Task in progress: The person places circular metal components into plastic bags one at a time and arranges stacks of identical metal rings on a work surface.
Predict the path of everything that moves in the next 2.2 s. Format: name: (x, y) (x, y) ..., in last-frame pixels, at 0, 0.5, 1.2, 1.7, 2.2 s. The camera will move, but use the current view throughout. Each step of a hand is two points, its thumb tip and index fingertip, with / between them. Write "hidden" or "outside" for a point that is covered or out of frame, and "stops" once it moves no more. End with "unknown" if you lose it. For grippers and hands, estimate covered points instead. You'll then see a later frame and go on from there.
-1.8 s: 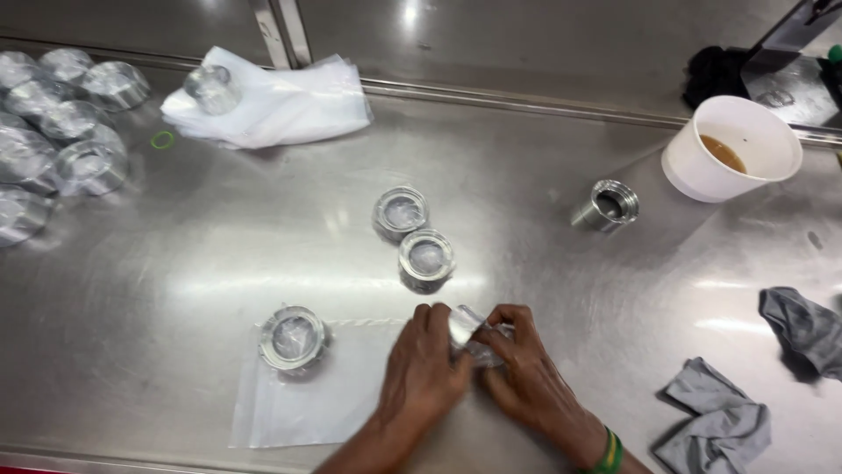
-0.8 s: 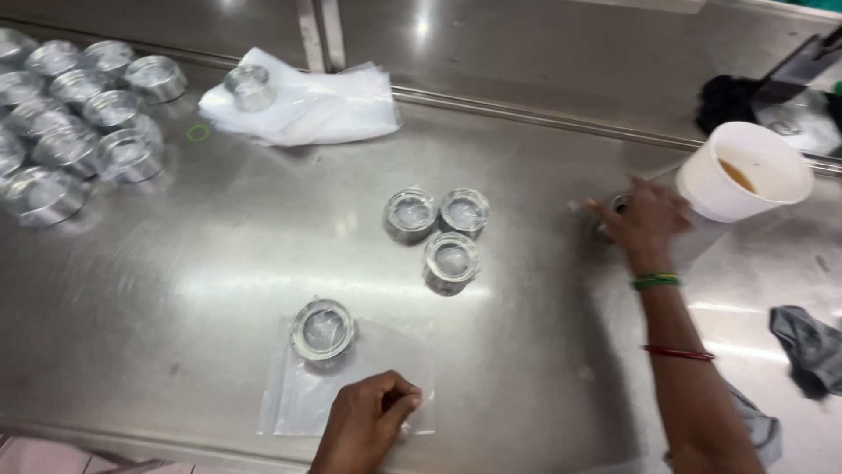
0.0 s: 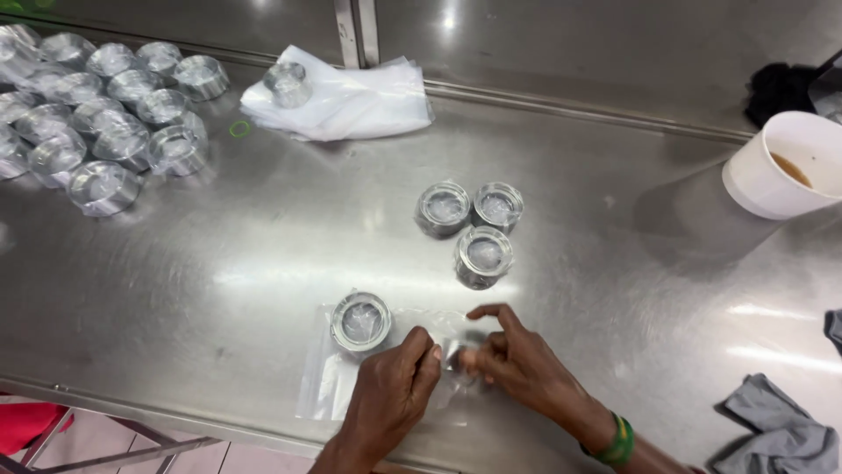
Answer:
plastic-wrapped metal ring: (360, 323) (360, 323) (360, 323) (365, 320) (351, 351)
metal ring: (463, 358) (484, 349) (524, 347) (550, 316) (548, 249)
clear plastic bag: (410, 366) (517, 375) (524, 347) (549, 316) (548, 248)
left hand: (438, 349)/(424, 362) (475, 381)/(470, 298) (521, 369)/(498, 349) (399, 346)/(346, 285) (384, 380)/(333, 304)
right hand: (458, 362)/(473, 322) (514, 391)/(510, 365) (502, 380)/(525, 326) (544, 281)/(551, 281) (537, 204)/(545, 214)

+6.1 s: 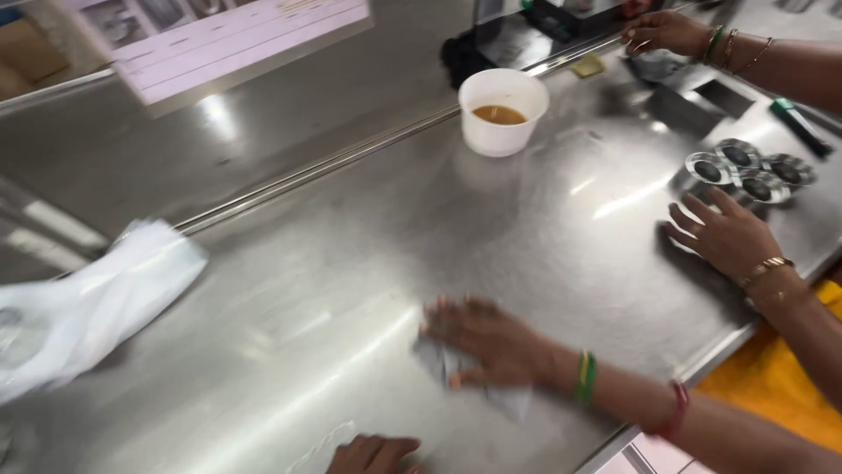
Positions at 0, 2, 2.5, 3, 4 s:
metal ring: hidden (589, 258) (589, 258) (454, 290) (363, 347)
metal ring: hidden hidden hidden (654, 241) (540, 296)
grey cloth: (474, 369) (364, 319) (311, 340) stops
right hand: (450, 375)/(427, 320) (341, 325)/(338, 281) (503, 251)/(511, 210) (431, 344)/(427, 262) (532, 309)/(539, 257)

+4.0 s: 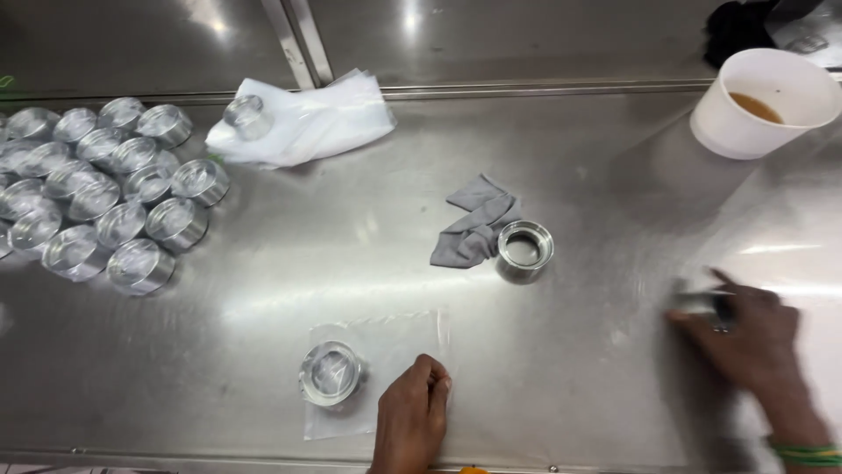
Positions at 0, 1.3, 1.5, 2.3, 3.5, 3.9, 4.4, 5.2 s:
plastic-wrapped metal ring: (330, 375) (330, 375) (330, 375) (300, 375) (231, 307) (231, 307) (198, 294) (159, 276)
metal ring: (705, 309) (455, 351) (466, 337) (402, 332) (247, 253) (247, 253) (224, 243) (182, 225)
grey cloth: (474, 224) (474, 224) (474, 224) (474, 224) (474, 224) (474, 224) (485, 186) (524, 143)
clear plastic bag: (376, 374) (480, 355) (476, 353) (408, 331) (247, 253) (247, 253) (228, 243) (198, 227)
left hand: (446, 380)/(438, 381) (455, 383)/(441, 348) (463, 355)/(447, 333) (364, 382)/(334, 352) (436, 346)/(407, 298) (422, 285)/(411, 261) (271, 257)/(269, 232) (282, 216)/(274, 188)
right hand: (672, 323)/(713, 277) (477, 365)/(476, 364) (503, 369)/(478, 366) (372, 323)/(390, 300) (480, 324)/(478, 293) (384, 384)/(367, 313) (483, 241)/(477, 208) (295, 117)/(321, 107)

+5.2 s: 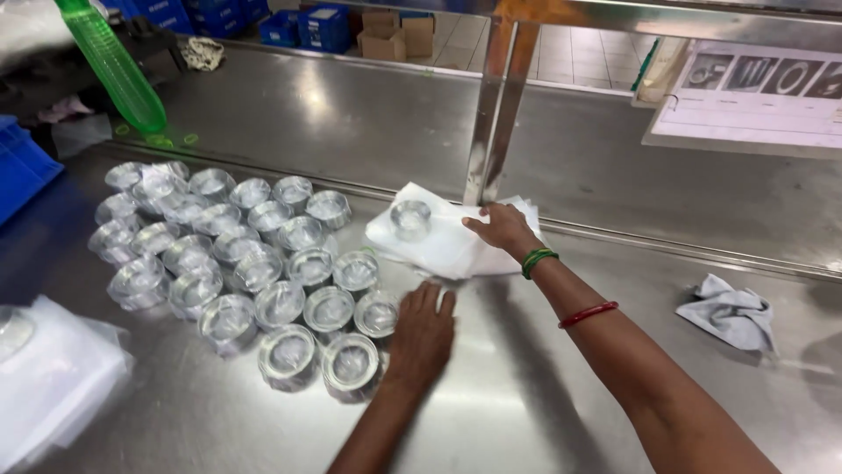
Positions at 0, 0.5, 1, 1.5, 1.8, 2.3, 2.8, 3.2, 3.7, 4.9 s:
stack of clear plastic bags: (441, 237) (436, 234) (436, 234) (434, 234) (435, 231) (437, 230) (440, 227) (507, 224) (693, 353) (518, 457)
left hand: (448, 321)/(448, 290) (480, 308)/(437, 262) (462, 294)/(444, 267) (467, 296)/(441, 267) (465, 297)/(441, 268) (465, 299)/(440, 267) (450, 292)/(430, 253) (450, 287)/(435, 251) (445, 280)/(433, 264) outside
right hand: (462, 220)/(481, 215) (461, 224)/(485, 216) (457, 225)/(479, 214) (447, 227)/(475, 207) (450, 224)/(459, 204) (445, 228)/(471, 210) (469, 215)/(470, 197) (536, 210)/(539, 200) (730, 327)/(731, 311) (574, 463)/(543, 425)

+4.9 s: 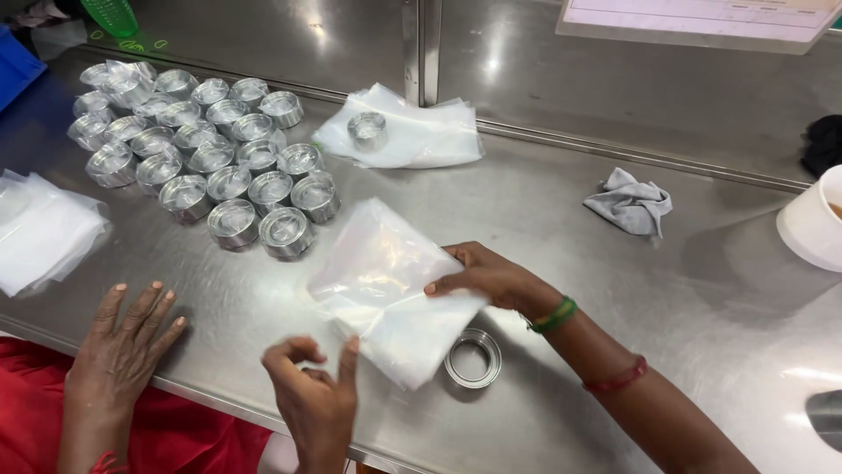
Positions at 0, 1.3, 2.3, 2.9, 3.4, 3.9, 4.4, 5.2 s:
metal ring: (472, 361) (490, 445) (575, 368) (571, 368) (568, 371) (527, 369) (494, 367) (531, 359)
stack of clear plastic bags: (392, 292) (441, 330) (453, 353) stops
clear plastic bag: hidden hidden hidden (461, 361) (461, 357) (482, 359) (515, 375) (533, 359)
left hand: (363, 345)/(322, 342) outside/(490, 398) (546, 406)/(524, 358) (506, 398)/(495, 397) (517, 394)/(503, 397) (521, 360)/(508, 378) (525, 372)/(508, 352) (548, 394)/(530, 361)
right hand: (432, 294)/(426, 276) (476, 326)/(455, 305) (564, 409)/(567, 315) (562, 409)/(573, 328) (587, 400)/(570, 338) (542, 358)/(553, 354) (509, 389)/(508, 354) (523, 352)/(535, 331)

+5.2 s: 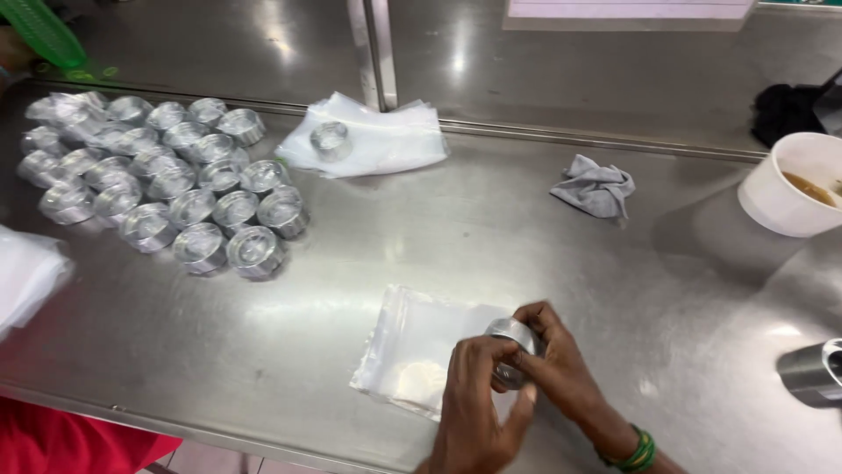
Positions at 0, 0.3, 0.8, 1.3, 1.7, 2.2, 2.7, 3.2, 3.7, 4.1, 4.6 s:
metal ring: (510, 350) (427, 332) (441, 339) stops
metal ring: (813, 373) (813, 373) (813, 373) (813, 373) (813, 373) (813, 373) (813, 373) (813, 373) (813, 373) (621, 266) (514, 388)
metal ring: outside outside outside outside (681, 353) (520, 376) (546, 377) (571, 364) (567, 337) (536, 271) (536, 271)
clear plastic bag: (510, 350) (427, 332) (441, 339) stops
clear plastic bag: hidden hidden hidden hidden (455, 365) (474, 361) (553, 380) (564, 366) (565, 338) (536, 271) (536, 271)
left hand: (529, 382)/(509, 352) (481, 419)/(468, 401) (479, 407)/(484, 391) (481, 412)/(466, 395) (511, 382)/(508, 389) (502, 369)/(491, 379) (542, 401)/(536, 355) (580, 391)/(548, 361) (532, 423)/(528, 408) (513, 402)/(499, 399) (494, 368)/(487, 378)
right hand: (503, 344)/(514, 321) (397, 317)/(415, 302) (556, 280)/(558, 271) (827, 431)/outside (630, 370)/(658, 317) (515, 368)/(536, 345) (547, 400)/(548, 384) (562, 411)/(561, 377) (542, 312)/(551, 304) (591, 277)/(627, 234) (512, 394)/(521, 341)

